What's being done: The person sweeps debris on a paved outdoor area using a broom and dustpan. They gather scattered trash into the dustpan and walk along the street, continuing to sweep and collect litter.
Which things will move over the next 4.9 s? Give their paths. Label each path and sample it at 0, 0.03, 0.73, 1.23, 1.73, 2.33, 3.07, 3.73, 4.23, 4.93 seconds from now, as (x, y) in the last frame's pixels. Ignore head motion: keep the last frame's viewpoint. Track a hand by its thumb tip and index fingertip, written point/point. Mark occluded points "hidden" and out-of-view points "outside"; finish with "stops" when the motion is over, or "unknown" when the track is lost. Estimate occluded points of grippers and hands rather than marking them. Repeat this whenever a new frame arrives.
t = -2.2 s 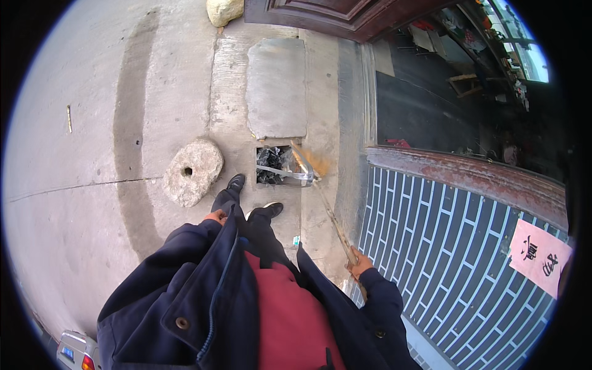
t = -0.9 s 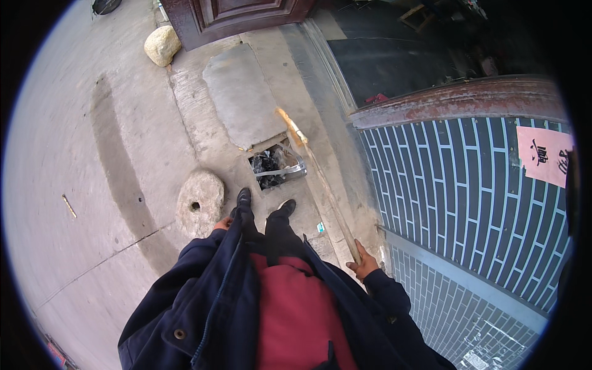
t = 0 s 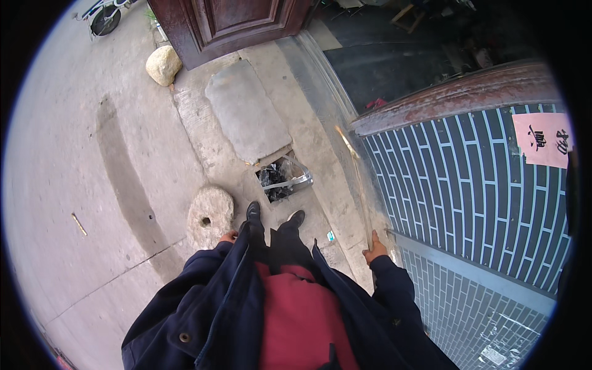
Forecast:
straw broom with wooden handle: (361, 185) (360, 185) (342, 146) (354, 174) (324, 246) (336, 332) (331, 301) (335, 300) (328, 297) (311, 270)
long-handled metal dustpan with trash: (280, 178) (280, 178) (280, 178) (280, 178) (285, 180) (296, 184) (304, 219) (316, 230) (304, 211) (294, 195)
left hand: (240, 235)/(237, 234) (240, 235)/(237, 233) (239, 247)/(237, 246) (244, 230)/(241, 228) (283, 185)/(278, 173) (292, 183)/(286, 180) (303, 214)/(294, 213) (300, 238)/(291, 229) (299, 220)/(291, 207) (289, 186)/(288, 176)
right hand: (366, 251)/(377, 228) (361, 250)/(373, 230) (356, 203)/(361, 181) (368, 247)/(377, 223) (314, 319)/(328, 304) (321, 342)/(322, 344) (305, 339)/(314, 332) (315, 308)/(319, 308) (292, 333)/(306, 327) (275, 291)/(292, 285)

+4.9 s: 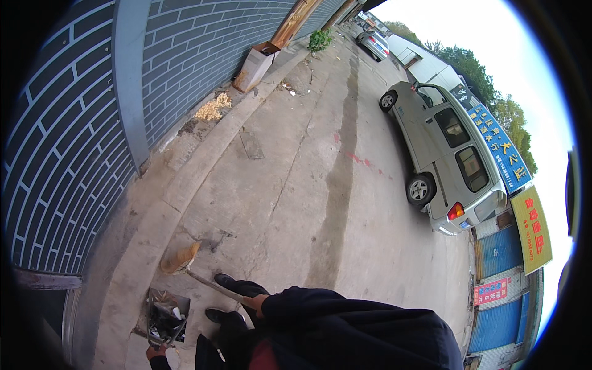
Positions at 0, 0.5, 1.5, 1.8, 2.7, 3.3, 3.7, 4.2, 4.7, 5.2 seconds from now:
straw broom with wooden handle: (215, 286) (278, 228) (252, 230) (225, 280) (235, 250) (220, 291) (225, 244) (213, 324) (242, 270) (192, 323)
long-handled metal dustpan with trash: (166, 316) (166, 315) (162, 318) (159, 321) (158, 321) (162, 320) (160, 321) (165, 326) (166, 334) (167, 342)
small teal and white packet: (175, 242) (175, 242) (175, 242) (175, 242) (157, 300) (157, 300) (157, 301) (155, 305) hidden hidden
left hand: (164, 343)/(159, 347) (166, 344)/(155, 345) (171, 341)/(158, 345) (172, 339)/(158, 343) (172, 339)/(157, 342) (170, 339)/(154, 340) (171, 341)/(158, 338) (173, 344)/(163, 346) (182, 350)/(175, 355) (187, 354)/(180, 359)
right hand: (257, 313)/(242, 295) (290, 259)/(291, 250) (287, 257)/(282, 235) (253, 298)/(250, 287) (261, 280)/(259, 267) (275, 309)/(256, 289) (241, 271)/(246, 268) (254, 330)/(236, 318) (273, 292)/(274, 285) (261, 323)/(242, 308)

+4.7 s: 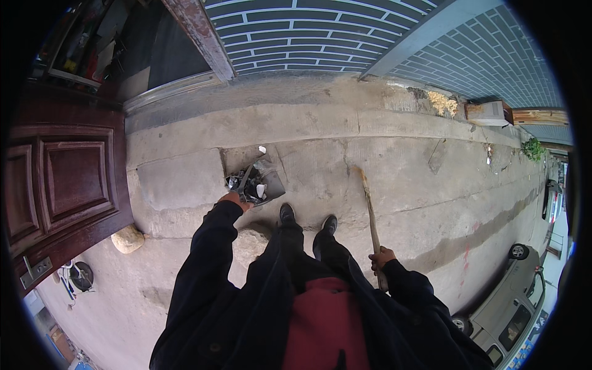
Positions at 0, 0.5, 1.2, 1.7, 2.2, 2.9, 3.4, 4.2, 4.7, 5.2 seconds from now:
straw broom with wooden handle: (372, 220) (300, 204) (307, 190) (283, 169) (283, 171) (277, 181) (275, 167) (287, 164) (284, 168) (283, 160)
long-handled metal dustpan with trash: (254, 182) (248, 188) (235, 211) (245, 243) (276, 255) (299, 267) (295, 264) (306, 262) (309, 267) (311, 279)
left hand: (251, 206)/(237, 200) (252, 212)/(238, 207) (260, 209)/(250, 210) (269, 232)/(264, 237) (298, 253)/(294, 255) (328, 277)/(327, 280) (330, 281)/(330, 288) (342, 281)/(342, 287) (347, 282)/(347, 287) (343, 282)/(343, 284)
right hand: (369, 257)/(372, 255) (346, 266)/(346, 241) (361, 230)/(361, 211) (326, 193)/(319, 177) (348, 167)/(329, 155) (350, 152)/(326, 149) (341, 132)/(314, 132) (342, 134)/(319, 132) (345, 141)/(322, 136) (340, 140)/(321, 135)

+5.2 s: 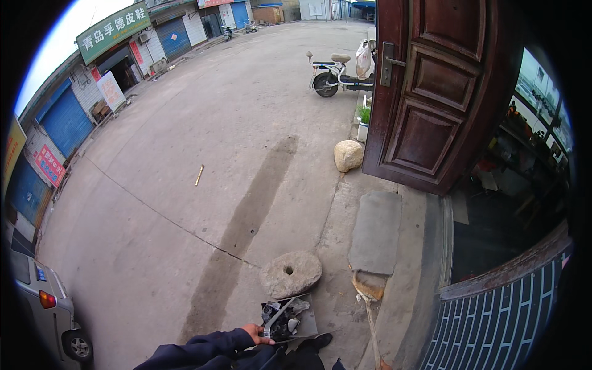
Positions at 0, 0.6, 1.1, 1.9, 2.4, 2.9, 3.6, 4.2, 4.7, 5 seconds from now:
straw broom with wooden handle: (372, 326) (352, 301) (355, 308) (347, 327) (352, 326) (367, 324) (345, 344) (339, 342) (350, 324) (315, 345)
long-handled metal dustpan with trash: (288, 319) (290, 318) (290, 317) (285, 317) (282, 315) (279, 314) (268, 313) (248, 311) (243, 312) (242, 317)
left hand: (274, 343)/(264, 341) (266, 344)/(257, 341) (263, 342)/(254, 338) (255, 342)/(246, 339) (252, 340)/(244, 336) (247, 340)/(240, 336) (241, 337)/(235, 332) (239, 336)/(236, 331) (236, 338)/(234, 333) (236, 342)/(233, 337)
right hand: outside/(379, 359) (364, 346)/(369, 330) (366, 364)/(370, 346) outside/(362, 355) outside/(360, 358) (358, 369)/(370, 355) outside outside (340, 369)/(355, 355) outside

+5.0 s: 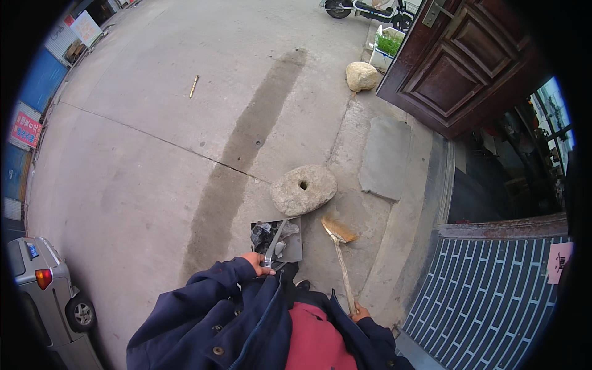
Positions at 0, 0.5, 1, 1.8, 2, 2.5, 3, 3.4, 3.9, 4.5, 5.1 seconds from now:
straw broom with wooden handle: (343, 268) (356, 273) (368, 272) (334, 284) (352, 283) (343, 295) (349, 288) (356, 299) (332, 299) (317, 304) (325, 296)
long-handled metal dustpan with trash: (276, 241) (284, 259) (272, 259) (262, 251) (268, 251) (291, 251) (298, 250) (296, 249) (293, 248) (300, 250) (293, 257)
left hand: (274, 273)/(265, 268) (265, 278)/(254, 272) (258, 276)/(246, 269) (260, 273)/(250, 266) (273, 273)/(262, 266) (296, 274)/(284, 266) (307, 271)/(295, 263) (307, 271)/(296, 262) (307, 271)/(297, 262) (305, 270)/(294, 260) (290, 273)/(278, 264)
right hand: (350, 315)/(358, 297) (350, 312)/(359, 298) (360, 312)/(371, 297) (354, 331)/(355, 312) (369, 336)/(373, 316) (351, 347)/(360, 330) (336, 328)/(349, 317) (343, 346)/(357, 334) (340, 347)/(344, 336) (311, 350)/(322, 337) (305, 335)/(320, 324)

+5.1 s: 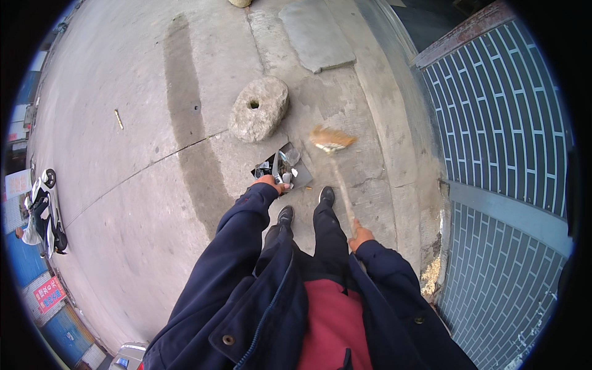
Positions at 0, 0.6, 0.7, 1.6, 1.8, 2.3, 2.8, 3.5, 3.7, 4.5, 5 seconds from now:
straw broom with wooden handle: (343, 187) (354, 200) (347, 205) (373, 245) (325, 251) (325, 265) (282, 270) (283, 251) (261, 250) (194, 218) (151, 129)
long-handled metal dustpan with trash: (281, 169) (270, 177) (269, 177) (264, 201) (263, 201) (254, 203) (252, 199) (248, 198) (236, 198) (170, 215) (145, 210)
left hand: (289, 186)/(274, 187) (277, 200)/(263, 195) (275, 201)/(262, 196) (253, 223)/(241, 213) (252, 221)/(241, 214) (255, 222)/(244, 214) (254, 220)/(243, 212) (251, 217)/(240, 211) (243, 218)/(232, 213) (161, 219)/(164, 226) (130, 227)/(138, 234)
right hand: (352, 240)/(359, 219) (350, 257)/(363, 237) (339, 253)/(353, 236) (355, 284)/(368, 270) (327, 298)/(338, 281) (314, 319)/(331, 301) (284, 328)/(295, 310) (276, 294)/(291, 277) (268, 302)/(279, 282) (252, 284)/(251, 260) (186, 176)/(187, 166)

